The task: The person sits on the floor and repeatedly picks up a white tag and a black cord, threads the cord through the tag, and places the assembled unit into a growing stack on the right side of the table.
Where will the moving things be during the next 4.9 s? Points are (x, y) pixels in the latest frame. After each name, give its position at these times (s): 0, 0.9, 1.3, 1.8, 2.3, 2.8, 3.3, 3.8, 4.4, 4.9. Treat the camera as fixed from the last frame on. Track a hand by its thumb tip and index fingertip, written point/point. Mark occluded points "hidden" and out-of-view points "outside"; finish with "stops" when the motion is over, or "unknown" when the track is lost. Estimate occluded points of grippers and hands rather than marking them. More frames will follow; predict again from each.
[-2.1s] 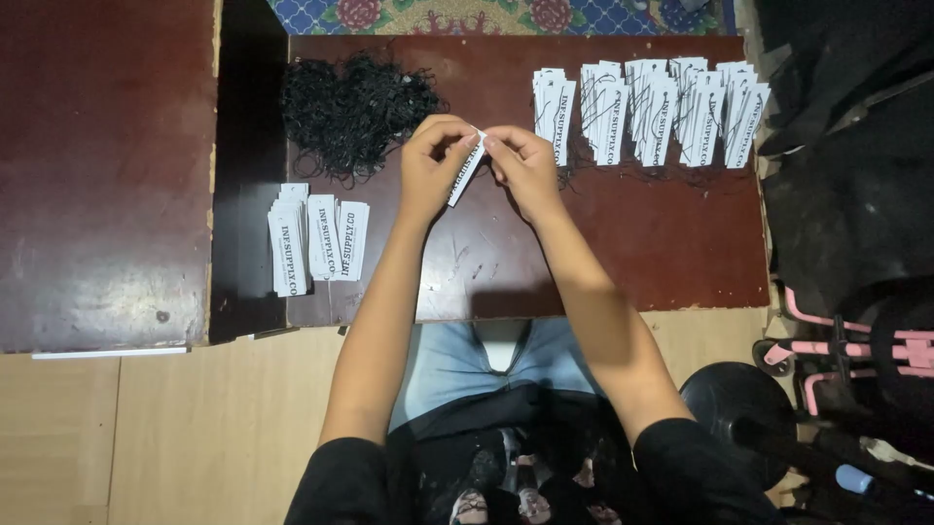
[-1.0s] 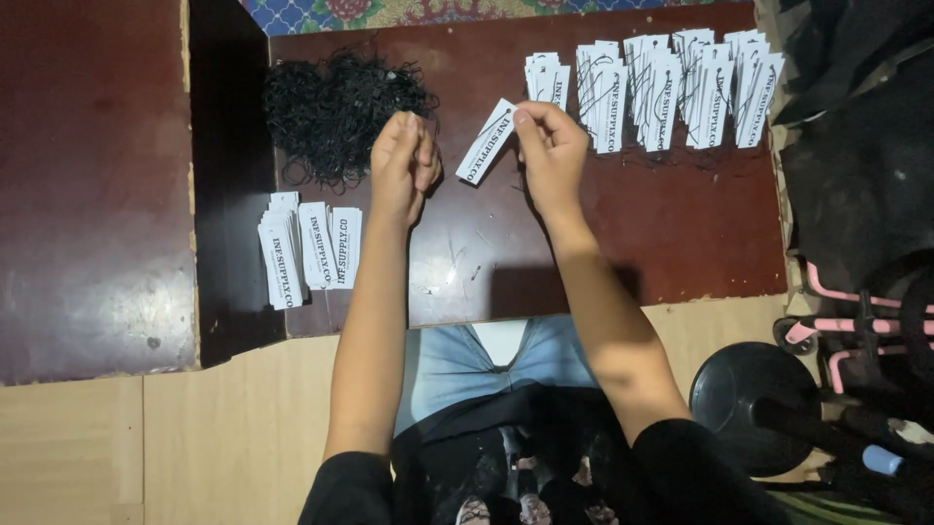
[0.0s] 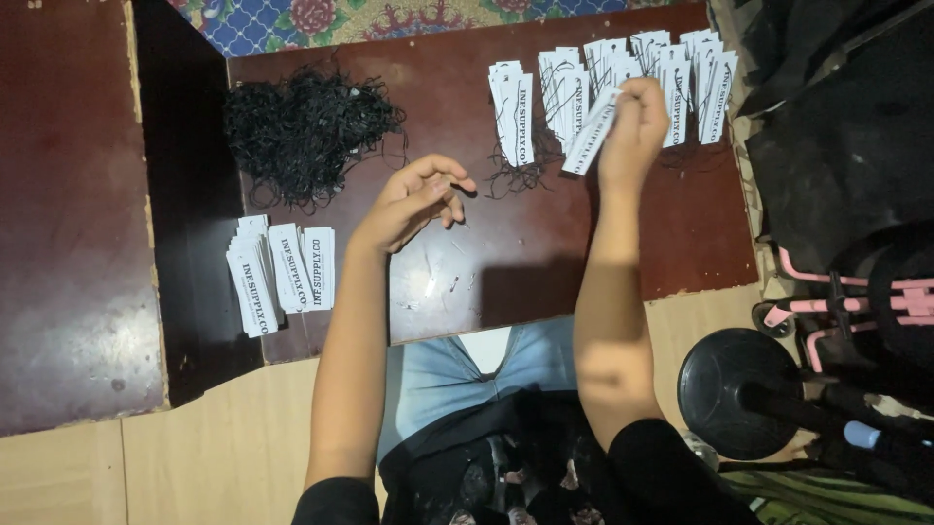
white printed tag: (591, 131) (513, 123) stops
thin black cord: (597, 117) (508, 106) stops
thin black cord: hidden hidden hidden (384, 136) (401, 142) (409, 148) (419, 156) (431, 154) (443, 147) (421, 165)
left hand: (448, 185)/(461, 178) (447, 180)/(461, 172) (446, 181)/(460, 172) (383, 139)/(375, 121) (404, 144)/(396, 139) (394, 133)/(399, 144) (410, 144)/(412, 158) (435, 151)/(427, 159) (397, 137)/(404, 136) (360, 130)/(359, 109)
right hand: (628, 97)/(615, 103) (526, 83)/(523, 69) (524, 92)/(534, 73) (422, 169)/(420, 160) (422, 171)/(419, 164) (428, 164)/(421, 142) (426, 166)/(415, 161) (436, 160)/(423, 158) (500, 116)/(487, 130) (461, 155)/(476, 187)

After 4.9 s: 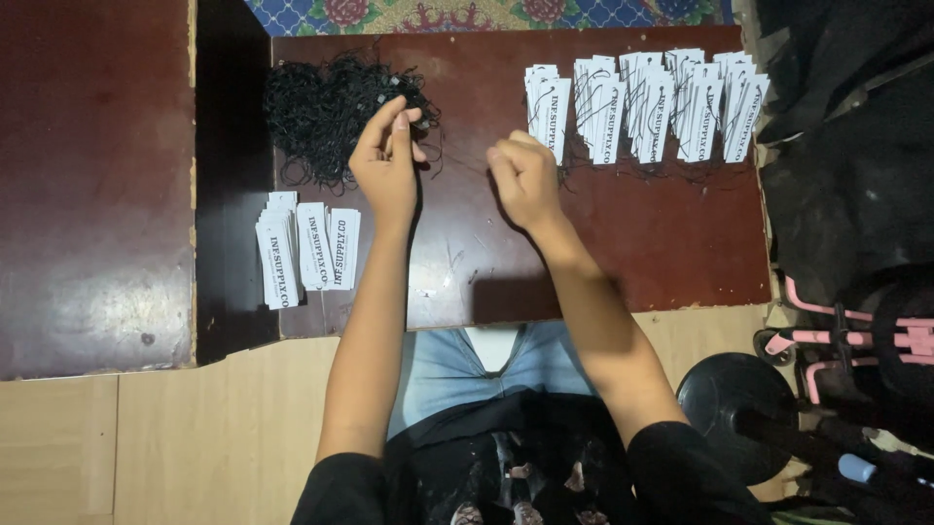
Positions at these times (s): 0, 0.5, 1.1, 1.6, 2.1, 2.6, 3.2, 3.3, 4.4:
thin black cord: (455, 157) (452, 159) (465, 149) (478, 155) (469, 153) (468, 155) (463, 168) stops
left hand: (401, 117)/(401, 97) (435, 124)/(433, 119) (463, 140)/(461, 133) (475, 155)/(474, 149) (467, 142)/(463, 136) (465, 141)/(460, 147) (440, 194)/(441, 181) (382, 217)/(387, 190) (341, 215)/(342, 200)
right hand: (494, 151)/(506, 184) (455, 179)/(475, 188) (468, 159)/(469, 148) (472, 159)/(463, 149) (475, 146)/(468, 140) (469, 148)/(467, 148) (473, 155)/(474, 159) stops

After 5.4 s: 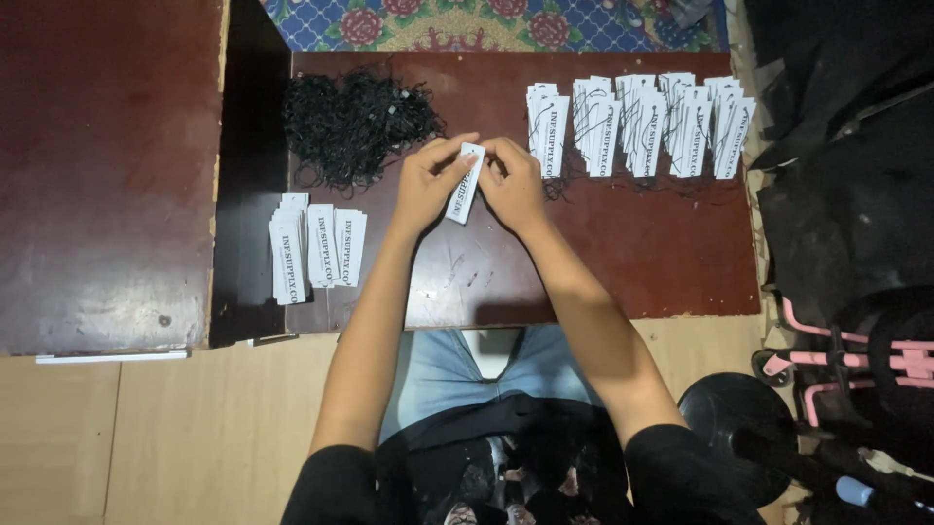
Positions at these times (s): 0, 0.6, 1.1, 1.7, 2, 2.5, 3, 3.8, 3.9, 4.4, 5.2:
white printed tag: (464, 184) (457, 181) (462, 181) (462, 179) (473, 159) (486, 154) (505, 155) (510, 130) (499, 132) (492, 121) (585, 109)
thin black cord: (486, 160) (479, 159) (477, 160) (475, 157) (462, 147) (464, 146) (519, 158) (511, 165) (505, 164) (479, 186) (576, 152)
left hand: (475, 160)/(475, 137) (466, 159)/(446, 155) (477, 165)/(466, 154) (473, 162)/(471, 159) (426, 137)/(438, 150) (401, 134)/(402, 172) (418, 148)/(431, 171) (484, 172)/(483, 164) (491, 179)/(489, 173) (482, 166)/(478, 160) (470, 154)/(470, 165)
right hand: (478, 157)/(477, 157) (482, 161)/(475, 159) (480, 156)/(468, 156) (482, 156)/(470, 149) (506, 142)/(498, 135) (511, 142)/(504, 133) (532, 136)/(523, 133) (525, 140)/(512, 139) (513, 141)/(504, 138) (491, 157)/(489, 144) (583, 127)/(579, 120)

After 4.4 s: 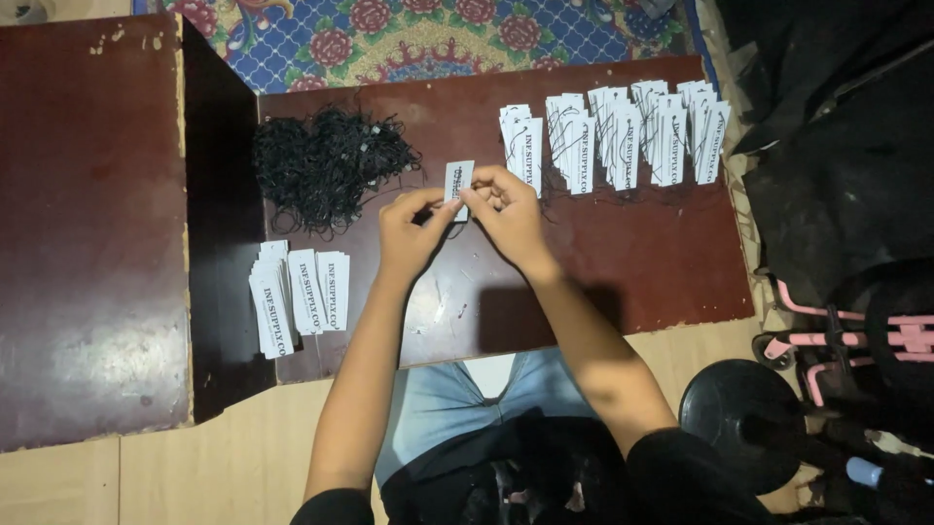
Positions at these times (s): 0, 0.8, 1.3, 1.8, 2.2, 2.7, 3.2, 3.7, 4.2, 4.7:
white printed tag: (458, 190) (554, 158) (546, 160) (530, 160) (525, 159) (523, 160) (524, 158) (575, 153) (595, 159) (585, 155)
thin black cord: (460, 222) (554, 178) (552, 153) (534, 156) (527, 155) (524, 158) (525, 157) (576, 153) (597, 155) (585, 152)
left hand: (460, 202)/(456, 197) (446, 194)/(448, 204) (490, 202)/(470, 153) (525, 214)/(499, 149) (530, 205)/(504, 141) (529, 204)/(506, 142) (524, 200)/(498, 138) (463, 171)/(468, 143) (449, 161)/(474, 166) (459, 158)/(469, 166)
right hand: (469, 191)/(465, 178) (559, 153)/(553, 147) (556, 160)/(550, 155) (543, 162)/(535, 159) (536, 163)/(530, 157) (533, 160)/(525, 156) (534, 159)/(527, 155) (585, 152)/(581, 147) (611, 162)/(606, 150) (600, 157)/(603, 148)

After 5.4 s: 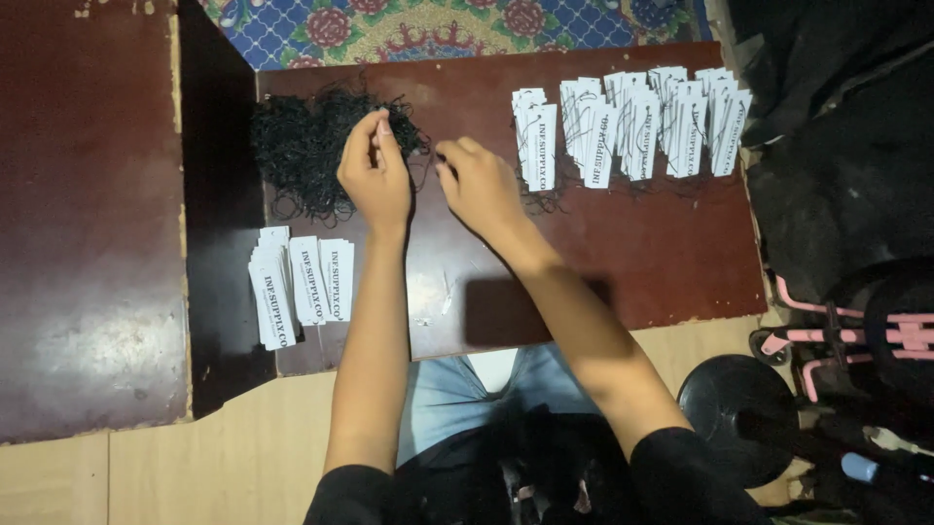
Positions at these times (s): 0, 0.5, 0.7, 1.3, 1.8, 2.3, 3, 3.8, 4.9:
thin black cord: hidden (384, 118) (403, 128) (465, 144) (479, 168) (479, 173) (466, 162) (455, 169) (453, 200)
left hand: (378, 125)/(385, 115) (362, 122)/(369, 112) (381, 124)/(385, 110) (428, 138)/(433, 139) (468, 164)/(472, 160) (469, 170)/(484, 175) (375, 132)/(392, 172) (420, 138)/(419, 162) (447, 193)/(434, 206)
right hand: (441, 168)/(436, 153) (410, 148)/(408, 135) (417, 132)/(414, 129) (512, 132)/(504, 128) (497, 156)/(490, 156) (498, 159)/(489, 156) (548, 146)/(544, 150) (486, 186)/(483, 181) (462, 188)/(456, 184)

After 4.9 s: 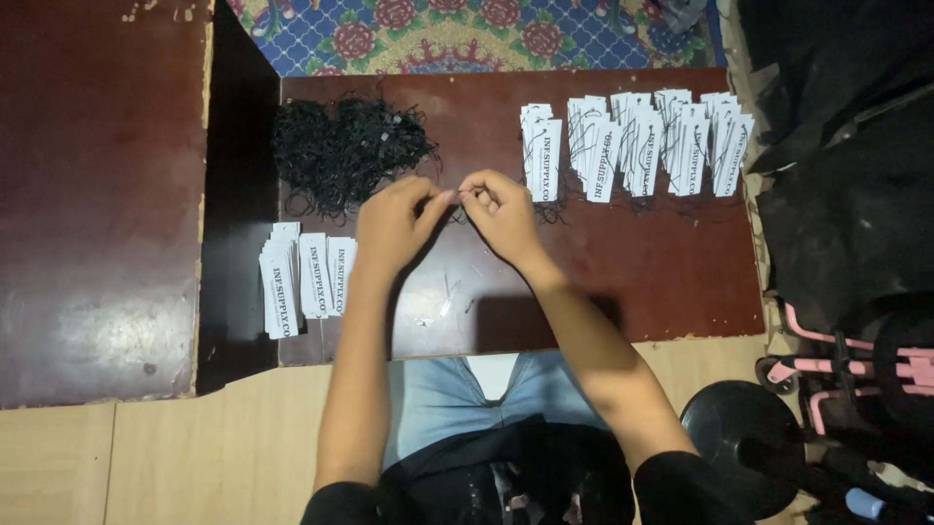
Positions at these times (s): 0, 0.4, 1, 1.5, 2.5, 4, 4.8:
white printed tag: (341, 276) (341, 276) (337, 276) (380, 227) (466, 213) (491, 188) (497, 186)
thin black cord: (457, 204) (452, 210) (451, 210) (452, 210) (478, 181) (482, 163) (502, 180)
left hand: (451, 197)/(437, 209) (317, 246)/(332, 221) (314, 236)/(339, 219) (371, 218)/(370, 200) (468, 182)/(465, 161) (437, 182)/(441, 184) (470, 208)/(492, 206)
right hand: (466, 194)/(461, 190) (465, 200)/(460, 197) (468, 200)/(463, 197) (464, 198)/(459, 196) (480, 179)/(472, 171) (513, 165)/(507, 156) (516, 163)/(509, 157)

